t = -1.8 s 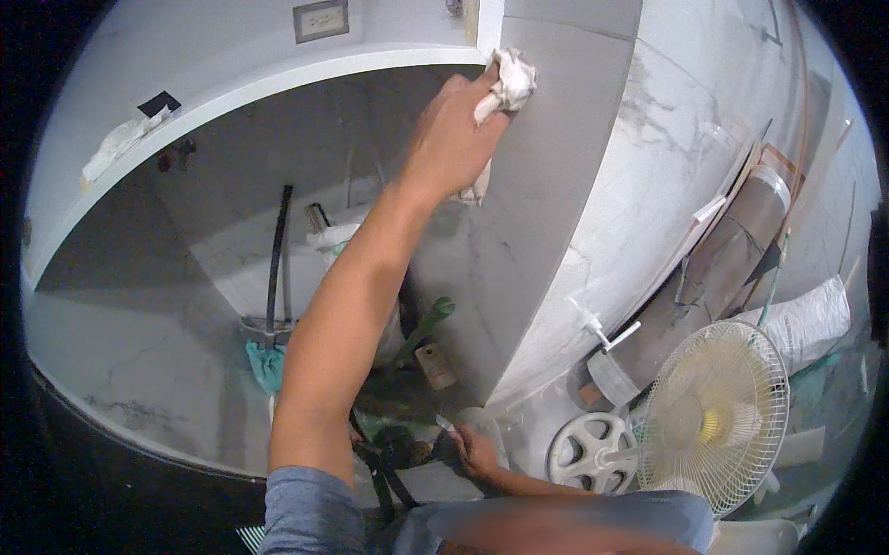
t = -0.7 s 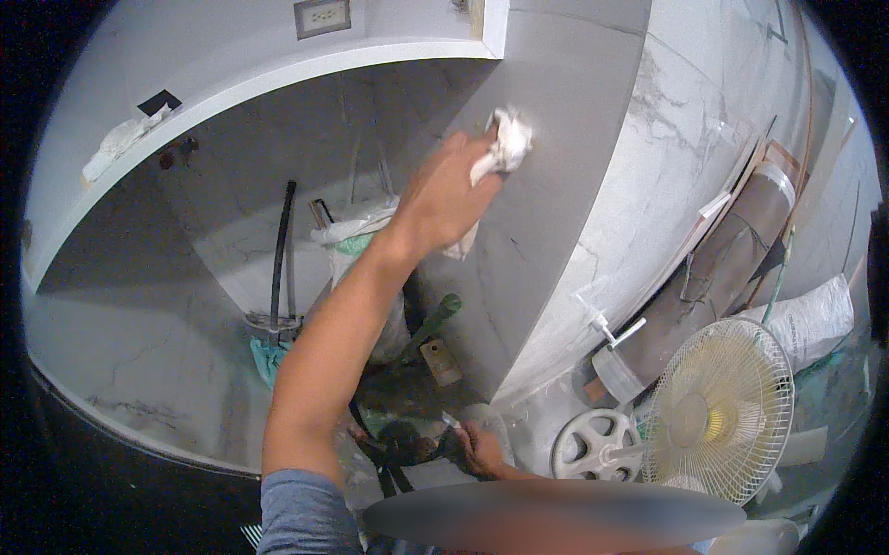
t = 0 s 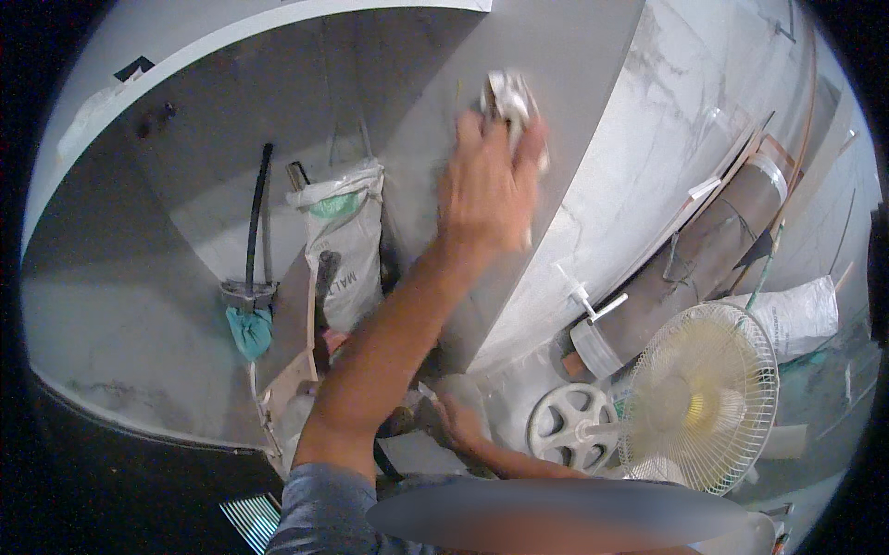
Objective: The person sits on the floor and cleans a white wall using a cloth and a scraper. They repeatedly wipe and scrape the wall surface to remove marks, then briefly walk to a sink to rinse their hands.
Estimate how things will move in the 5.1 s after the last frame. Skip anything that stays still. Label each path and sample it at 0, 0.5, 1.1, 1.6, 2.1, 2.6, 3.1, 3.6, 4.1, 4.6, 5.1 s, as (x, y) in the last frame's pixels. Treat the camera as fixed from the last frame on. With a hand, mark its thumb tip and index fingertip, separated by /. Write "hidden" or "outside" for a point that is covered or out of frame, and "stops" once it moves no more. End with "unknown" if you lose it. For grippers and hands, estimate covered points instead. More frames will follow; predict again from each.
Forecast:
dirty white cloth: (513, 105) (503, 99) (514, 96) (529, 125) (545, 119) (479, 97) (467, 92) (477, 87) (483, 94) (466, 71) (460, 70)
left hand: (539, 133)/(509, 133) (513, 115)/(499, 125) (520, 113)/(504, 86) (532, 142)/(519, 120) (541, 142)/(541, 129) (499, 95)/(471, 83) (480, 97)/(467, 85) (493, 92)/(473, 79) (500, 100)/(483, 91) (486, 76)/(467, 76) (486, 81)/(467, 75)

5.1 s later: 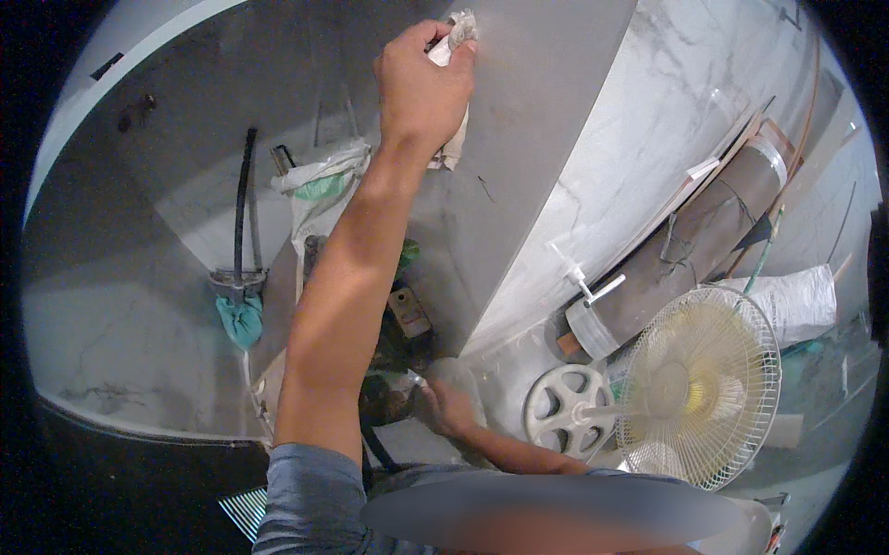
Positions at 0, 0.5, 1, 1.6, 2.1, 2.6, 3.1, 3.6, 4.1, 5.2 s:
dirty white cloth: (453, 39) (488, 66) (527, 76) (461, 73) (536, 78) (440, 47) (539, 104) (518, 125) (492, 89) (189, 430)
small scraper blade: (418, 379) (419, 379) (420, 378) (418, 379) (419, 378) hidden hidden hidden hidden (593, 293)
left hand: (481, 50)/(461, 45) (486, 90)/(485, 67) (515, 105)/(521, 79) (473, 86)/(470, 64) (525, 92)/(526, 69) (447, 38)/(436, 37) (581, 168)/(538, 99) (554, 161)/(514, 119) (529, 121)/(509, 114) (148, 428)/(161, 393)
right hand: (425, 390)/(432, 386) (424, 389)/(431, 385) (427, 388)/(432, 383) (426, 389)/(429, 381) (426, 390)/(429, 382) (427, 389)/(433, 384) (429, 391)/(432, 384) (425, 390)/(428, 381) (435, 386)/(435, 384) (593, 308)/(593, 288)

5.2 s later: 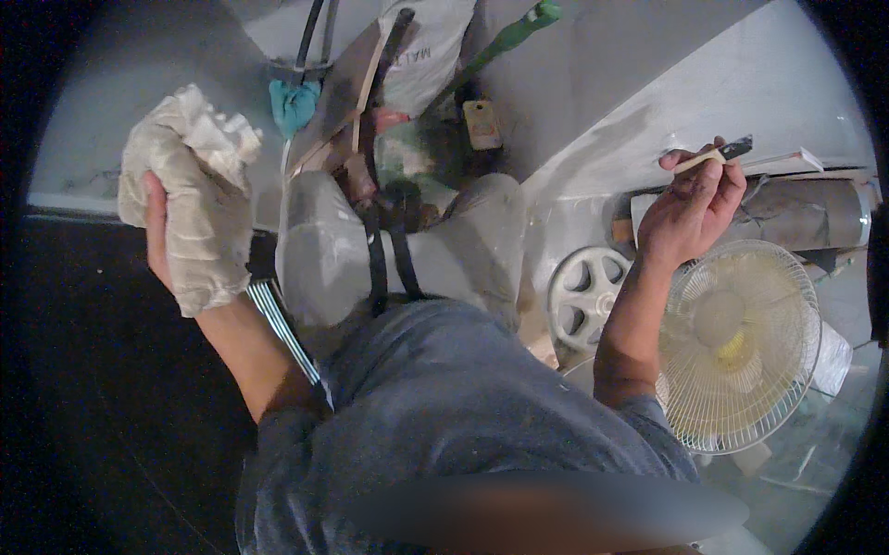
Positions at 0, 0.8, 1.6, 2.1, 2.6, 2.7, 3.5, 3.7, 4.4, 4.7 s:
dirty white cloth: (195, 187) (385, 73) hidden hidden hidden hidden hidden hidden hidden hidden
left hand: (144, 184)/(174, 146) (377, 52)/(403, 47) unknown

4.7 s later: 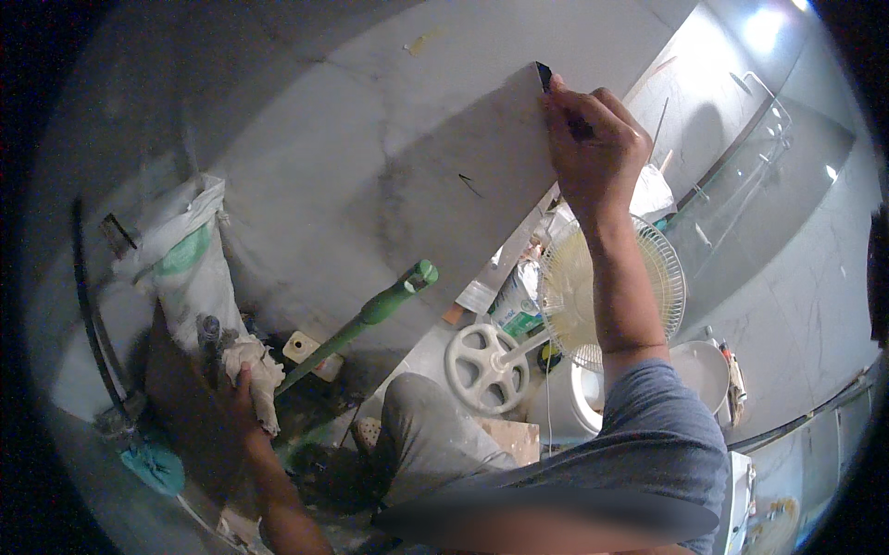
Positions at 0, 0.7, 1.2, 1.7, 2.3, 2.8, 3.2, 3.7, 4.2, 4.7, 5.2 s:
small scraper blade: (546, 79) (526, 62) (540, 70) (558, 74) (553, 68) (465, 54) (479, 43) (473, 51) (469, 49) (495, 53) (515, 51)
right hand: (553, 93)/(556, 96) (534, 72)/(537, 81) (547, 77)/(547, 85) (568, 84)/(569, 87) (560, 74)/(561, 85) (468, 63)/(473, 62) (487, 47)/(490, 62) (475, 61)/(482, 59) (477, 59)/(480, 71) (503, 66)/(500, 68) (519, 59)/(520, 53)

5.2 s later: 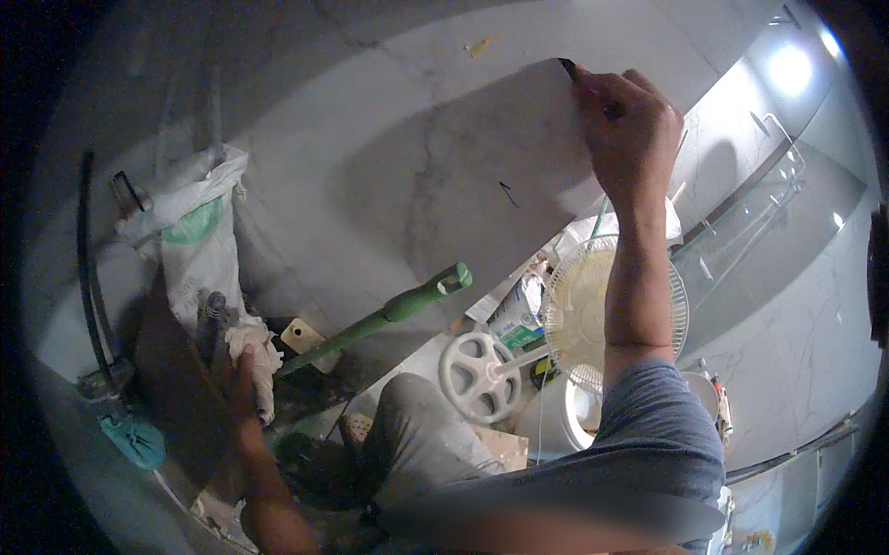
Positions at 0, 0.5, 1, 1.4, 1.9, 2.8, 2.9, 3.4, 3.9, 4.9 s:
dirty white cloth: hidden (259, 353) (259, 356) (244, 362) (325, 246) (388, 66) (393, 91) (442, 11) (489, 9) (445, 15)
small scraper blade: (572, 71) (497, 75) (454, 156) (498, 220) (479, 292) hidden hidden hidden hidden hidden
right hand: (575, 79)/(576, 73) (521, 86)/(515, 77) (475, 162)/(457, 145) (513, 219)/(486, 194) (478, 305)/(478, 306) (403, 399)/(399, 383) stops

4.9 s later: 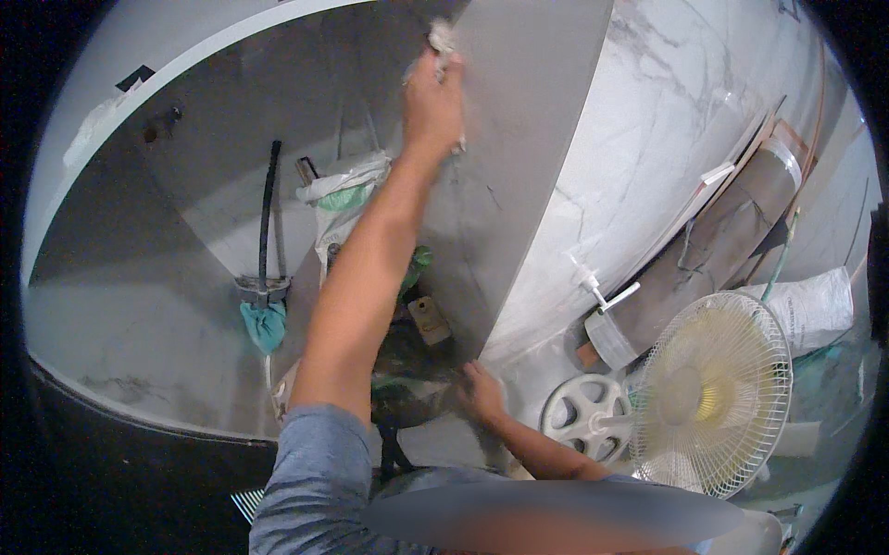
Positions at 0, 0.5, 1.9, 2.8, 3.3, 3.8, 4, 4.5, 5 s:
dirty white cloth: (443, 50) (481, 78) (445, 83) (430, 75) (443, 52) (429, 80) (429, 123) (440, 103) (434, 87)
left hand: (455, 54)/(447, 52) (501, 97)/(489, 52) (441, 46)/(444, 49) (440, 54)/(431, 50) (457, 16)/(448, 16) (443, 55)/(430, 54) (442, 93)/(429, 86) (455, 72)/(436, 63) (444, 65)/(433, 57)

